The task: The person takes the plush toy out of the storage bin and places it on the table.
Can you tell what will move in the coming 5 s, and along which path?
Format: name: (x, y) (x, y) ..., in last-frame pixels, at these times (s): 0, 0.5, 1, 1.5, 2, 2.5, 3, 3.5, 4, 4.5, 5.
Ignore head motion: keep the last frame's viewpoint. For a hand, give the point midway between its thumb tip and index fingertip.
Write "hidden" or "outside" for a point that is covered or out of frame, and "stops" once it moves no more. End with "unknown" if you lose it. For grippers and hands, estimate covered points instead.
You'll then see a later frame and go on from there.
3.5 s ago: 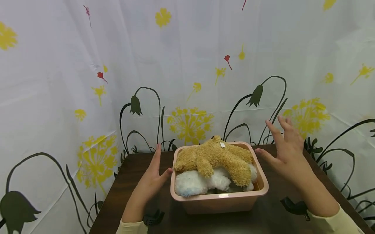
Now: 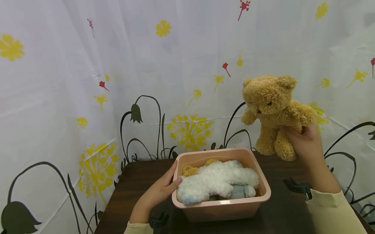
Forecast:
tan teddy bear: (275, 114) (304, 120) (300, 136) (279, 145) (269, 151) (267, 149) stops
right hand: (274, 117) (302, 125) (299, 142) (278, 151) (270, 158) (272, 157) (274, 159) (281, 159) (293, 162) (280, 140) (224, 119)

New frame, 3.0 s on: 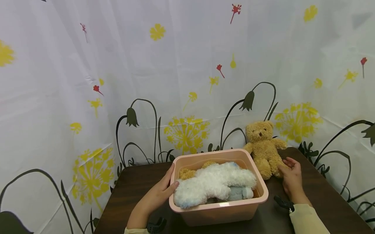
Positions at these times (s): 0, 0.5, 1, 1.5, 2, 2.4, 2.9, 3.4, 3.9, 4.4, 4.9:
white plush bear with blue ears: (212, 181) (212, 181) (212, 181) (212, 181) (212, 181) (212, 181) (205, 189) (193, 190) stops
right hand: (271, 159) (278, 159) (290, 162) (276, 140) (220, 121) (179, 143) (177, 188) (185, 191) stops

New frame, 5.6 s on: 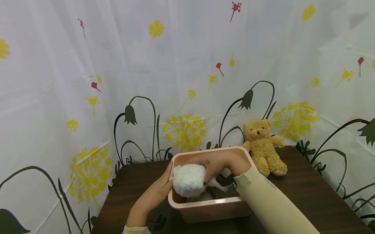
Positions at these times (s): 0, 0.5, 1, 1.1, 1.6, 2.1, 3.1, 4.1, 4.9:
white plush bear with blue ears: (198, 179) (210, 154) (231, 130) (241, 126) (290, 120) (315, 129) (310, 147) (310, 150) (309, 150)
right hand: (182, 175) (193, 144) (226, 113) (238, 108) (295, 105) (319, 110) (307, 131) (304, 162) (304, 162)

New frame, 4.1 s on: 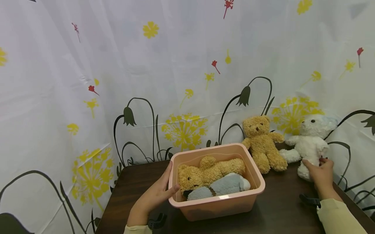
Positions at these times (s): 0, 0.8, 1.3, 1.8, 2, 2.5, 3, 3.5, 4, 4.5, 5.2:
tan teddy bear: (209, 174) (209, 174) (209, 174) (209, 174) (209, 174) (209, 174) (209, 174) (209, 174) (199, 177) stops
right hand: (305, 157) (305, 157) (308, 157) (330, 155) (325, 134) (268, 95) (192, 113) (169, 162) (176, 178) (181, 181) (181, 179)

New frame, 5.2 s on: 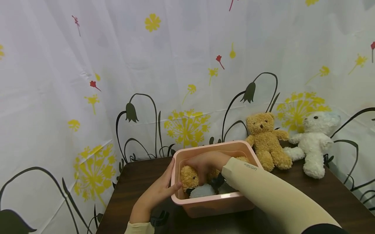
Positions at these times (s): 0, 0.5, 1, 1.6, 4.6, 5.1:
tan teddy bear: (204, 175) (203, 171) (205, 162) (213, 148) hidden hidden
right hand: (183, 176) (184, 168) (188, 151) (204, 131) unknown

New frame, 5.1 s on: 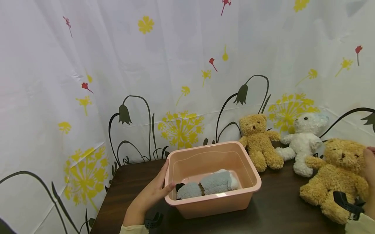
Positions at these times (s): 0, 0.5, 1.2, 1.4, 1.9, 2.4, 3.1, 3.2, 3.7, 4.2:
gray plush dog with black ears: (208, 185) (208, 185) (208, 185) (208, 185) (208, 185) (199, 189) (195, 185) (194, 184) (201, 166) (217, 131)

